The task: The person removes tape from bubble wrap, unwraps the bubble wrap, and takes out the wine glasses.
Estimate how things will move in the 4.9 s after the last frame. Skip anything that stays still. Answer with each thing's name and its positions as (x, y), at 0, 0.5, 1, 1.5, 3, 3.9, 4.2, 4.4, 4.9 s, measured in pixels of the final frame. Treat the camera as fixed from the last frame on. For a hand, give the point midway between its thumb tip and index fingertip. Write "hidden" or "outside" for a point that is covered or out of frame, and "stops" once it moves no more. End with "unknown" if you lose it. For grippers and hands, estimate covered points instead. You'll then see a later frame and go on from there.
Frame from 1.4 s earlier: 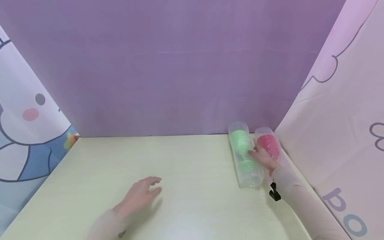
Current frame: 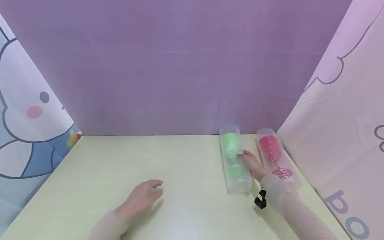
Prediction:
green plastic wine glass: (233, 153) (222, 156) (215, 159) (208, 160) (190, 164) stops
clear bubble wrap sheet: (234, 159) (224, 163) (217, 166) (209, 167) (191, 172) stops
right hand: (240, 154) (230, 157) (222, 159) (213, 160) (195, 165) (194, 164) (195, 165) (196, 165) (197, 159)

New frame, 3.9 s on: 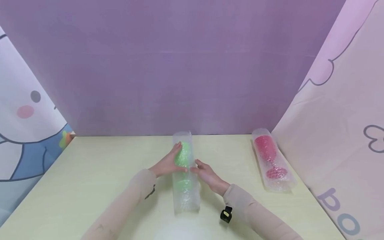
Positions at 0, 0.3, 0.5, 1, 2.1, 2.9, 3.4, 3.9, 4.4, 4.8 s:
right hand: (192, 164) (193, 165) (193, 165) (194, 159) (187, 157) (190, 158) (191, 158) (192, 157) stops

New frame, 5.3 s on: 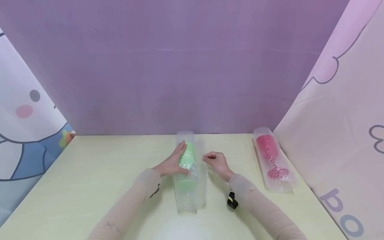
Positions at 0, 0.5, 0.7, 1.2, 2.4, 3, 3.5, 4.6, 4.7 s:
right hand: (201, 158) (211, 162) (213, 164) (214, 164) (204, 167) stops

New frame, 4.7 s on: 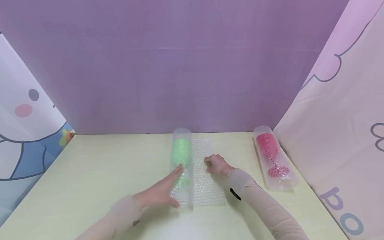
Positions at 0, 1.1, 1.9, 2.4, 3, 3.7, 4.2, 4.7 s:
clear bubble wrap sheet: (190, 171) (188, 171) (183, 171) (175, 170) (171, 170) stops
left hand: (181, 186) (164, 178) (151, 172) (135, 171) (123, 169) (115, 172) (112, 177) (110, 184)

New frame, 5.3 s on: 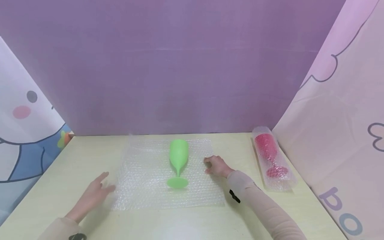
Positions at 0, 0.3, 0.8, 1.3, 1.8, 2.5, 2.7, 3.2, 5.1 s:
green plastic wine glass: (179, 162) (179, 162) (179, 162) (179, 162) (180, 162) (180, 162) (180, 162) (178, 162) (148, 158)
left hand: (109, 178) (123, 168) (155, 158) (170, 152) (177, 151) (179, 150) (179, 150) (178, 151) (145, 145)

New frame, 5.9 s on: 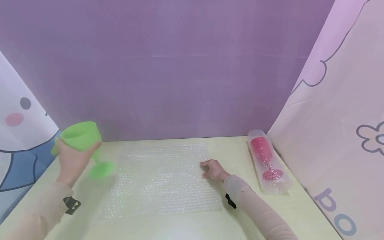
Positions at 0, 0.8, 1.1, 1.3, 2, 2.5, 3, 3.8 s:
green plastic wine glass: (87, 148) (72, 145) (75, 150) (76, 151) (78, 153) stops
left hand: (79, 137) (66, 135) (68, 140) (69, 141) (71, 144) (70, 145) (69, 145) (135, 197)

